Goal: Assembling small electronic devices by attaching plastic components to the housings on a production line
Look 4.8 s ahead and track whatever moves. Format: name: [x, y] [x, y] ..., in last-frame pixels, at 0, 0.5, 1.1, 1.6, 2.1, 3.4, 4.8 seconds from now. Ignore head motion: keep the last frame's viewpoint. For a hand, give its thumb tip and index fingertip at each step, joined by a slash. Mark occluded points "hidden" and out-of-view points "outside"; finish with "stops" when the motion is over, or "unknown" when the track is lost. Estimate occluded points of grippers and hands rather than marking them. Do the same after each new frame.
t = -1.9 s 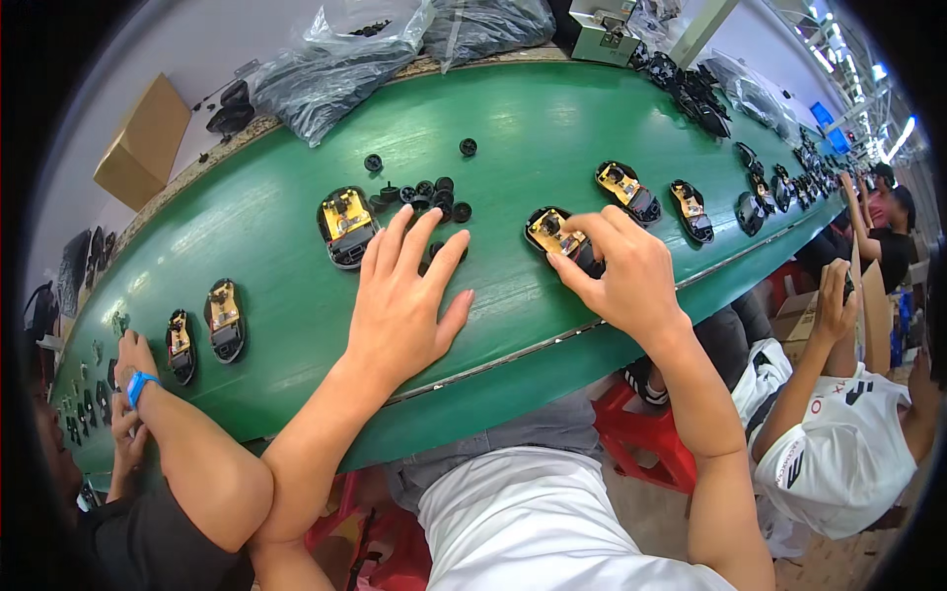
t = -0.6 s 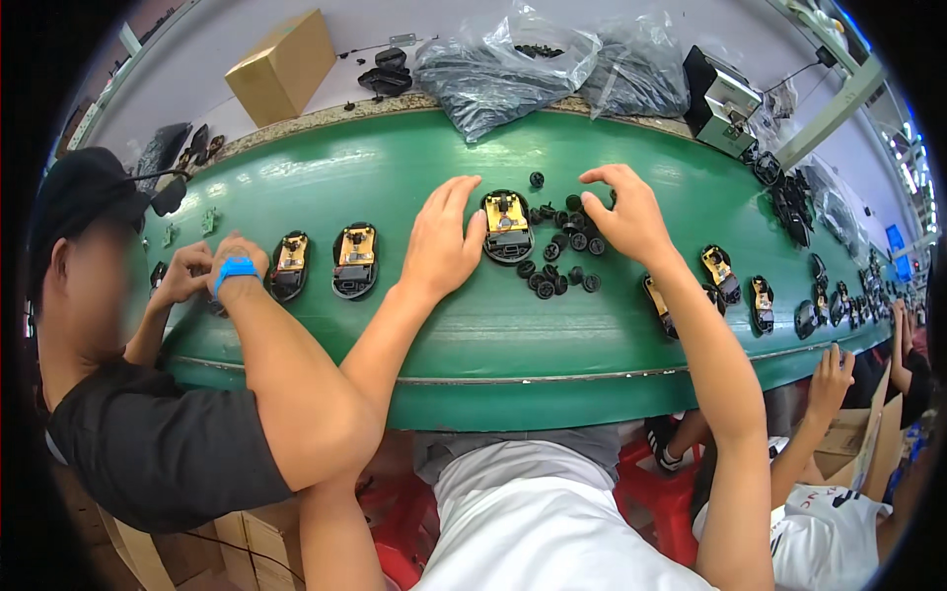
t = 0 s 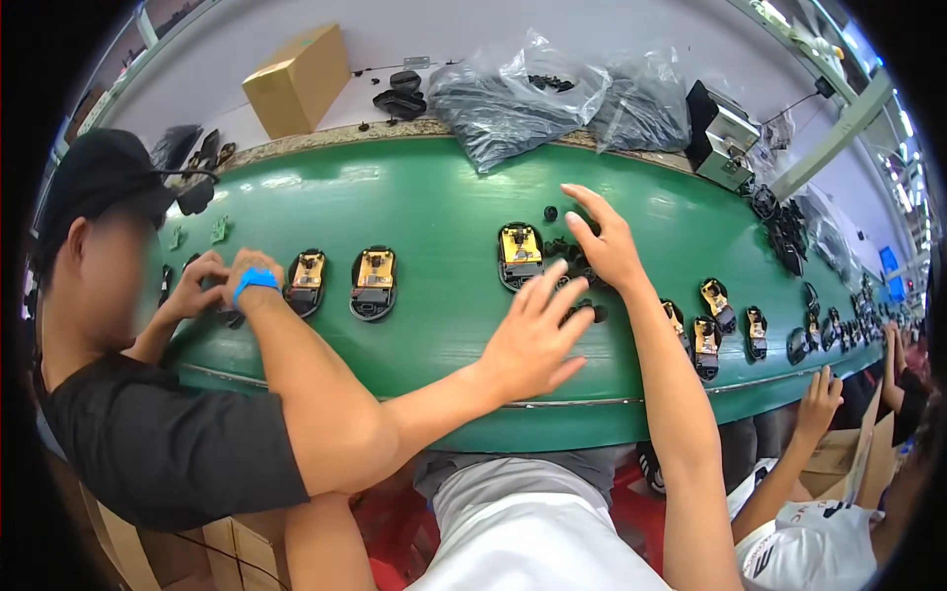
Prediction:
open mouse base with yellow circuit board: [519, 256] [519, 256] [540, 258] [576, 253] [645, 303] [659, 297] [659, 297]
open mouse base with yellow circuit board: [373, 282] [373, 282] [373, 282] [373, 282] [373, 282] [459, 280] [476, 296]
pile of black scroll wheels: [571, 270] [586, 300] [545, 328] [523, 328] [500, 317] [530, 278] [542, 291]
left hand: [578, 354]/[585, 310] [570, 345]/[581, 332] [515, 261]/[510, 244] [557, 249]/[556, 216] [611, 300]/[632, 266] [463, 282]/[434, 247] [464, 321]/[474, 279]
right hand: [569, 217]/[566, 189] [580, 302]/[573, 268] [525, 348]/[532, 310] [507, 350]/[513, 326] [482, 343]/[483, 319] [503, 304]/[515, 286] [519, 311]/[529, 292]

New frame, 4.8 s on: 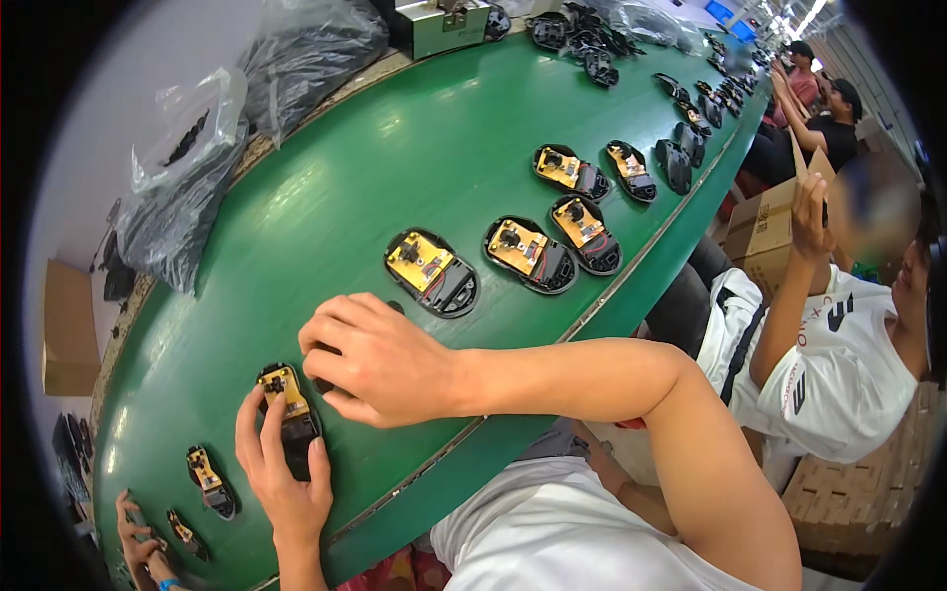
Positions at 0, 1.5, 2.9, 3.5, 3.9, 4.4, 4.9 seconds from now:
open mouse base with yellow circuit board: [290, 418] [378, 396] [366, 413] [375, 412] [391, 396] stops
pile of black scroll wheels: [331, 362] [414, 291] [450, 250] stops
black scroll wheel: hidden hidden [353, 370] [356, 370] [363, 366] [372, 360] [381, 353]
left hand: [308, 442]/[276, 401] [368, 365]/[353, 353] [357, 387]/[338, 379] [358, 380]/[338, 371] [355, 375]/[343, 372] [354, 377]/[346, 369] [375, 366]/[359, 354]
right hand: [336, 394]/[324, 373] [391, 301]/[353, 273] [374, 376]/[360, 367] [369, 362]/[357, 359] [374, 368]/[361, 350] [369, 372]/[367, 356] [400, 362]/[382, 340]

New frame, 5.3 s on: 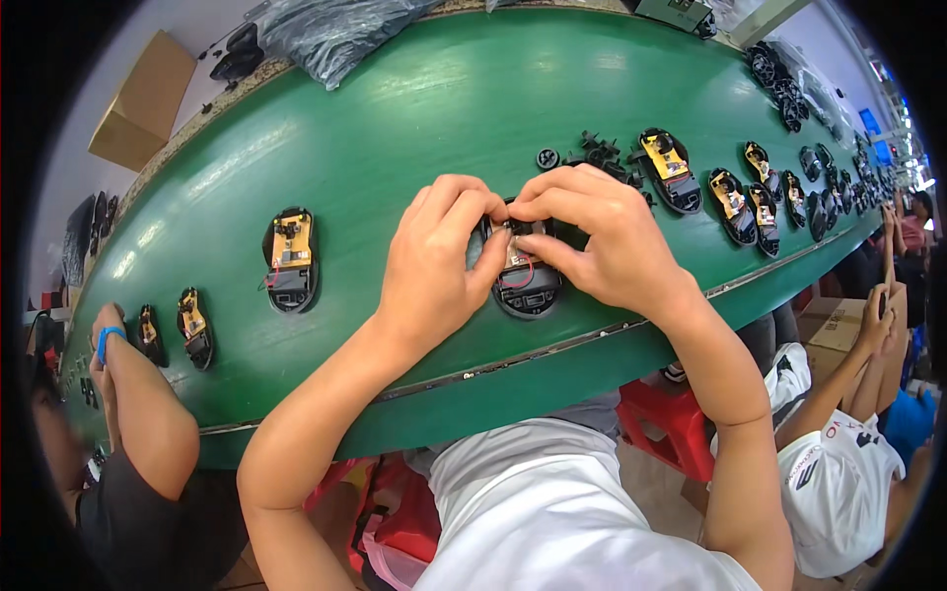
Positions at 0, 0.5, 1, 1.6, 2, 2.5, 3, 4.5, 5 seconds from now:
open mouse base with yellow circuit board: [521, 263] [517, 269] [496, 270] [497, 266] [505, 269] [513, 263] [564, 249] [582, 251] [609, 249]
black scroll wheel: [515, 225] [514, 228] [507, 226] [499, 223] [494, 221] [502, 216] hidden [571, 202] hidden
left hand: [495, 234]/[494, 214] [493, 238]/[490, 221] [472, 237]/[472, 228] [470, 228]/[470, 218] [478, 233]/[478, 225] [485, 230]/[483, 222] [536, 220]/[536, 200] [550, 216]/[556, 201] [593, 219]/[604, 200]
right hand: [527, 243]/[527, 214] [525, 241]/[530, 221] [483, 234]/[492, 219] [501, 229]/[499, 210] [506, 231]/[510, 217] [511, 230]/[523, 216] [565, 227]/[554, 203] [595, 217]/[590, 194] [604, 243]/[609, 226]

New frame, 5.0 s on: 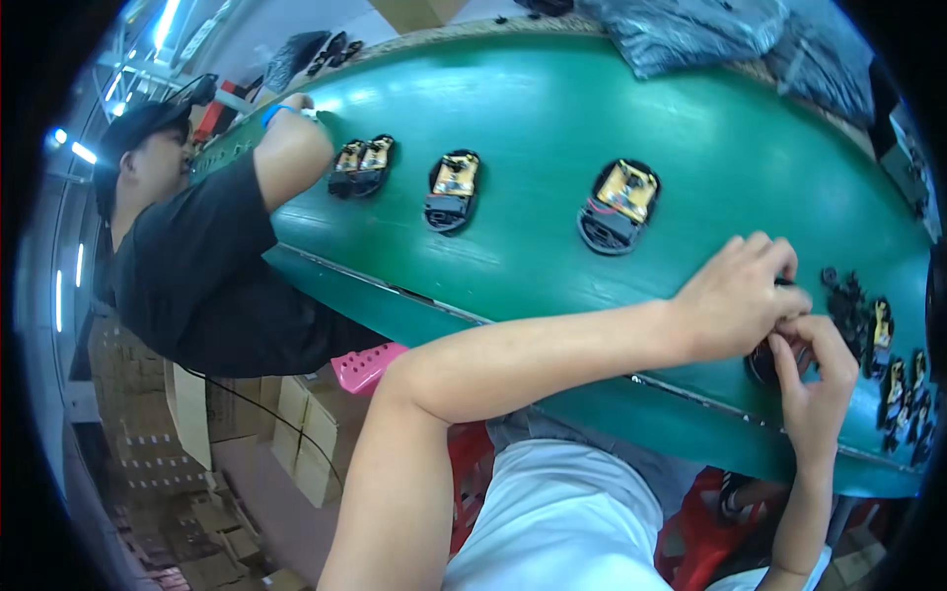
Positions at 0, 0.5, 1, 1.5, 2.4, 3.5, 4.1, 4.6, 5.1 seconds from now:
open mouse base with yellow circuit board: [778, 352] [779, 353] [780, 353] [780, 345] [799, 388] stops
open mouse base with yellow circuit board: [618, 205] [618, 205] [618, 205] [618, 205] [618, 205] [701, 228] [721, 271] [718, 276] [722, 260]
pile of black scroll wheels: [846, 306] [846, 306] [846, 306] [846, 306] [866, 331] [803, 214] [793, 223] [794, 220] [787, 197]
left hand: [780, 319]/[795, 307] [782, 330]/[784, 329] [771, 342]/[791, 329] [769, 360]/[785, 338] [785, 394]/[817, 362] [703, 254]/[709, 226] [722, 246]/[727, 232] [719, 253]/[725, 237] [698, 239]/[712, 212]
right hand: [776, 344]/[789, 331] [795, 342]/[798, 334] [798, 353]/[799, 339] [790, 364]/[789, 347] [833, 359]/[891, 301] [791, 226]/[791, 185] [777, 229]/[780, 201] [779, 226]/[784, 201] [775, 238]/[778, 202]

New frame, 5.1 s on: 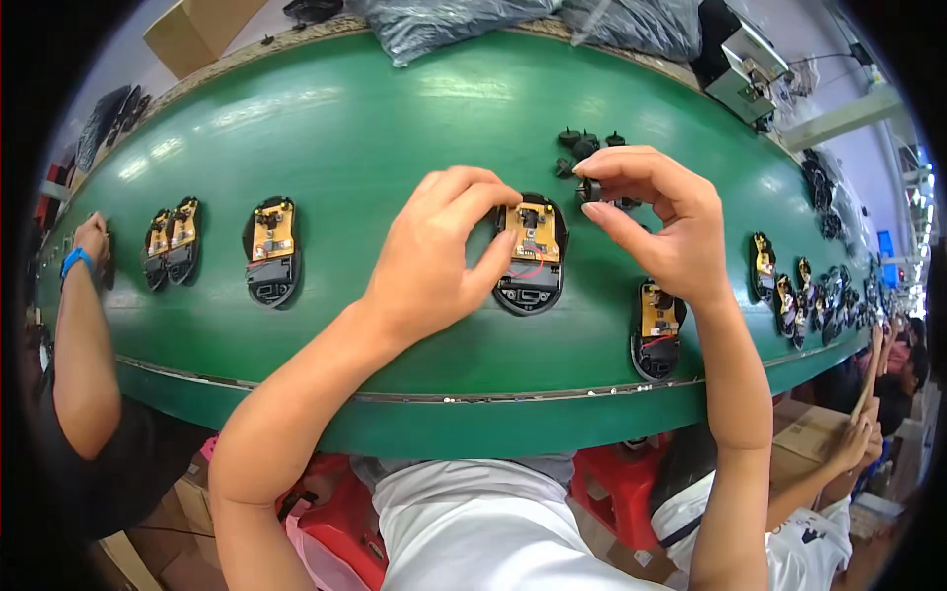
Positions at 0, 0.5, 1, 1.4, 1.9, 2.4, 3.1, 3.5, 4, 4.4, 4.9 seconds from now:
open mouse base with yellow circuit board: [530, 254] [536, 263] [547, 262] [553, 259] [545, 259] [534, 259] [526, 293] [537, 301] [405, 297] [546, 290] [612, 283]
black scroll wheel: [589, 192] [565, 214] [549, 219] [551, 223] [552, 221] [546, 223] [552, 238] [555, 241] [575, 242] [590, 243] [518, 164]
left hand: [500, 233]/[510, 200] [519, 230]/[521, 214] [521, 231]/[521, 209] [528, 233]/[525, 215] [525, 237]/[527, 216] [520, 231]/[532, 210] [527, 241]/[526, 226] [526, 244]/[529, 228] [504, 243]/[502, 227] [572, 250]/[577, 228] [598, 259]/[602, 238]
right hand: [589, 209]/[587, 171] [570, 228]/[567, 193] [551, 236]/[558, 204] [560, 235]/[565, 219] [562, 237]/[564, 217] [564, 235]/[571, 215] [580, 253]/[583, 230] [582, 253]/[586, 239] [527, 257]/[534, 244] [604, 259]/[612, 231] [500, 139]/[509, 174]

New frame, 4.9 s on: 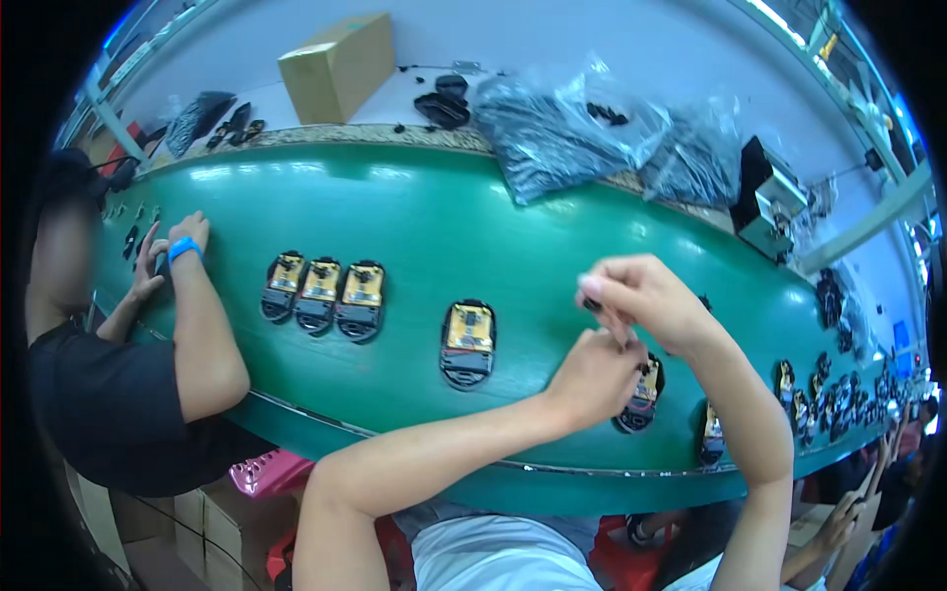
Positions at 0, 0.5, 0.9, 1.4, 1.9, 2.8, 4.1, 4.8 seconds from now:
open mouse base with yellow circuit board: [639, 394] [639, 419] hidden hidden hidden [655, 399] [669, 401] [667, 403]
black scroll wheel: [592, 303] [443, 126] [413, 133] [417, 142] hidden hidden hidden hidden
black scroll wheel: hidden hidden hidden [417, 127] [413, 128] [549, 168] [641, 422] [688, 380]
left hand: [633, 374]/[638, 359] [643, 386]/[654, 365] [670, 387]/[668, 354] [669, 384]/[671, 354] [671, 391]/[675, 349] [648, 455]/[670, 394] [609, 428]/[627, 409] [662, 383]/[663, 365]
right hand: [585, 286]/[584, 309] [440, 133]/[440, 119] [414, 136]/[410, 122] [414, 130]/[414, 127] [408, 132]/[415, 135] [555, 162]/[549, 173] [640, 438]/[651, 420] [688, 390]/[697, 371]

